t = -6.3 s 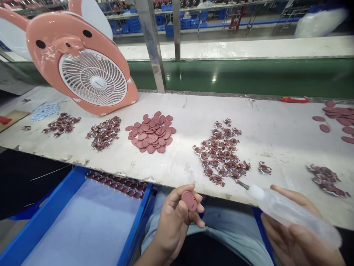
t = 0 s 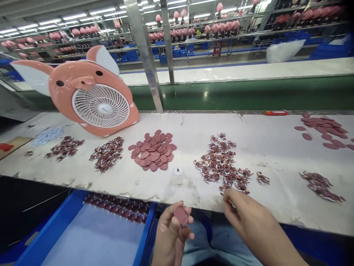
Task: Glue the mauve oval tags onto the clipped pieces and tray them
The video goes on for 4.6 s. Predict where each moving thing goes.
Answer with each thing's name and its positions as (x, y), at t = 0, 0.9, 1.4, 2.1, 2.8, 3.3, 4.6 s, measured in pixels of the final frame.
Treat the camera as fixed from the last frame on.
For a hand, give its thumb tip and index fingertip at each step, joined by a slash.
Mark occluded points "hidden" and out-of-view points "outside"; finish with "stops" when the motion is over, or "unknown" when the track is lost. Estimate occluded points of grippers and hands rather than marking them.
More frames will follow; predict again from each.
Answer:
mauve oval tag: (181, 216) (210, 237) (211, 237) (210, 236) (207, 231) (207, 228) (201, 222)
small brown and white clipped piece: (225, 193) (221, 231) (217, 234) (215, 237) (211, 232) (211, 229) (204, 222)
left hand: (178, 217)/(181, 205) (206, 226)/(214, 244) (206, 227)/(215, 239) (206, 226)/(214, 237) (204, 222)/(209, 232) (204, 220)/(208, 229) (191, 209)/(207, 221)
right hand: (226, 203)/(224, 201) (226, 236)/(212, 223) (224, 239)/(212, 234) (223, 241)/(217, 245) (220, 237)/(215, 242) (219, 236)/(212, 237) (210, 229)/(202, 221)

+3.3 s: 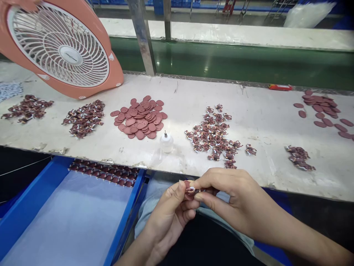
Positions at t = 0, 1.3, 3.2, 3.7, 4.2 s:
mauve oval tag: (188, 190) (181, 184) (59, 182) (61, 179) hidden
small brown and white clipped piece: (192, 191) (184, 183) (63, 179) (65, 177) hidden
left hand: (186, 183)/(189, 191) (175, 174)/(190, 184) (67, 178)/(61, 179) (69, 176)/(62, 177) (61, 169)/(53, 168)
right hand: (200, 196)/(192, 197) (191, 190)/(184, 184) unknown

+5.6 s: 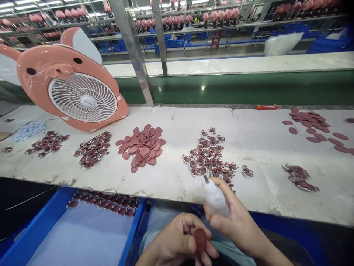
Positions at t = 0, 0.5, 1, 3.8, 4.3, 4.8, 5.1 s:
clear plastic glue bottle: (216, 200) (259, 211) (272, 256) hidden (165, 180) (161, 176) (161, 176)
mauve oval tag: (200, 239) (187, 223) (188, 230) (183, 226) (144, 212) (146, 215) (159, 222)
left hand: (193, 242)/(207, 238) (182, 238)/(190, 217) (188, 249)/(190, 222) (183, 241)/(185, 217) (148, 213)/(146, 202) (143, 220)/(148, 204) (157, 230)/(164, 212)
right hand: (209, 216)/(206, 192) (280, 206)/(241, 195) outside/(251, 225) unknown

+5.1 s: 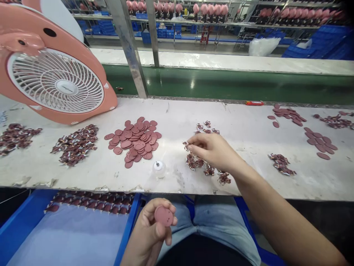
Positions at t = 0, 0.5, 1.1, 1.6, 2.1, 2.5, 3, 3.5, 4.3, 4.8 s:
mauve oval tag: (164, 216) (193, 221) (192, 220) (190, 220) (189, 221) (188, 221) (186, 219) (182, 218) (181, 220) (181, 222)
small brown and white clipped piece: (186, 146) (202, 215) (198, 217) (195, 217) (193, 221) (192, 220) (190, 219) (186, 219) (184, 223) (186, 224)
left hand: (164, 225)/(167, 206) (189, 225)/(196, 225) (190, 223)/(192, 229) (187, 220)/(192, 222) (184, 220)/(191, 220) (184, 218)/(190, 219) (183, 216)/(187, 217) (176, 217)/(184, 217) (175, 219)/(183, 221) (175, 223)/(185, 222)
right hand: (187, 149)/(186, 148) (205, 220)/(196, 218) (202, 218)/(195, 220) (202, 218)/(195, 222) (202, 221)/(194, 226) (200, 222)/(193, 229) (198, 220)/(191, 225) (192, 222)/(184, 221) (191, 223)/(185, 227) (192, 225)/(186, 228)

